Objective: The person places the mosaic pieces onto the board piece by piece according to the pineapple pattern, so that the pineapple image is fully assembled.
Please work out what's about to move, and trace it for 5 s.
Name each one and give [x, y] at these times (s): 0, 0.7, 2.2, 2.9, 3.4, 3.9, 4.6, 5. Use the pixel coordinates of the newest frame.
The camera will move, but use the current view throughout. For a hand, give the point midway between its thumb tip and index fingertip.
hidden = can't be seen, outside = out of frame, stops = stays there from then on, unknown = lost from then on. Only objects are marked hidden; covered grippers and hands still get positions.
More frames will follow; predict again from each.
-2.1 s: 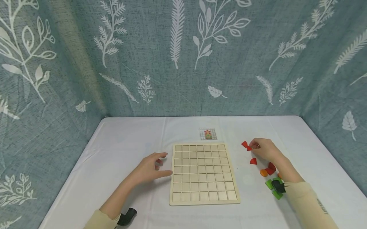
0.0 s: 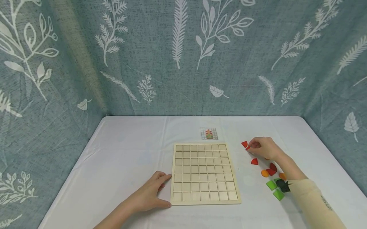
red triangle tile: [248, 148] [232, 143] [201, 155] stops
right hand: [239, 148] [224, 142] [194, 153] [195, 153] [214, 149] [242, 148] [259, 153] [259, 154]

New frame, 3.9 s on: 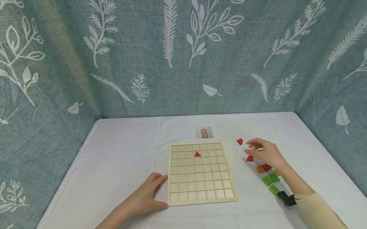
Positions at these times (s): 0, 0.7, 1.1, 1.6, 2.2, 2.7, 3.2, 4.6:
orange square tile: [263, 153] [263, 153] [263, 152] [262, 152] [237, 148] [210, 153] [199, 159] [198, 160]
right hand: [237, 146] [254, 150] [253, 151] [253, 151] [231, 148] [203, 154] [193, 158] [192, 159]

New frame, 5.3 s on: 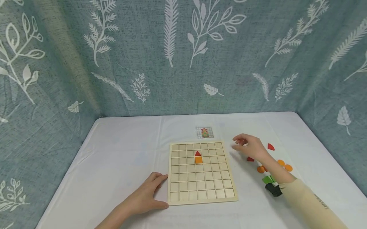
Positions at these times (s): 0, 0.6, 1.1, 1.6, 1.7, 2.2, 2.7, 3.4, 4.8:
red quarter-circle tile: [241, 141] [241, 141] [241, 141] [241, 141] [240, 141] [233, 140] [217, 147] [206, 157] [206, 158]
right hand: [224, 142] [234, 141] [232, 141] [231, 141] [231, 141] [225, 140] [209, 147] [198, 158] [199, 158]

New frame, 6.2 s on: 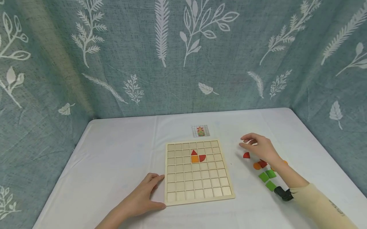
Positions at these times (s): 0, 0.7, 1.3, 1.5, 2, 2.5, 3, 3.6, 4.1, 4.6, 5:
red quarter-circle tile: [266, 144] [266, 144] [266, 143] [266, 143] [262, 142] [260, 142] [260, 143] [259, 144] [257, 144] [256, 143] [248, 139]
right hand: [231, 142] [252, 142] [256, 142] [255, 142] [254, 143] [252, 142] [251, 143] [251, 145] [249, 143] [248, 143] [240, 140]

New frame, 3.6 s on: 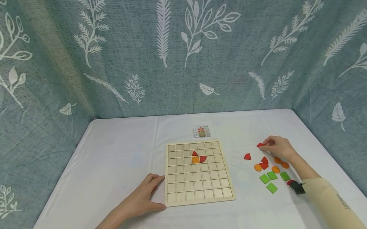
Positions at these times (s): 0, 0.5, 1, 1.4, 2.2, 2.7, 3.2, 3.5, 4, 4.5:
red quarter-circle tile: [260, 145] [258, 145] [257, 144] [249, 140] [213, 145] [198, 153] [193, 156] [190, 159] stops
right hand: [252, 146] [250, 144] [249, 144] [241, 141] [206, 148] [192, 154] [187, 158] [184, 160] stops

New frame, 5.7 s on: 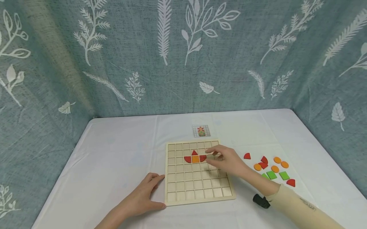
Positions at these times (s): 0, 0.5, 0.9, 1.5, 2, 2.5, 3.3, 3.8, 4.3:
orange round tile: [278, 160] [278, 160] [278, 160] [278, 160] [278, 159] [265, 152] [211, 156] [198, 163] [197, 164]
right hand: [198, 155] [232, 151] [247, 152] [265, 154] [267, 158] [255, 153] [203, 158] [191, 164] [189, 164]

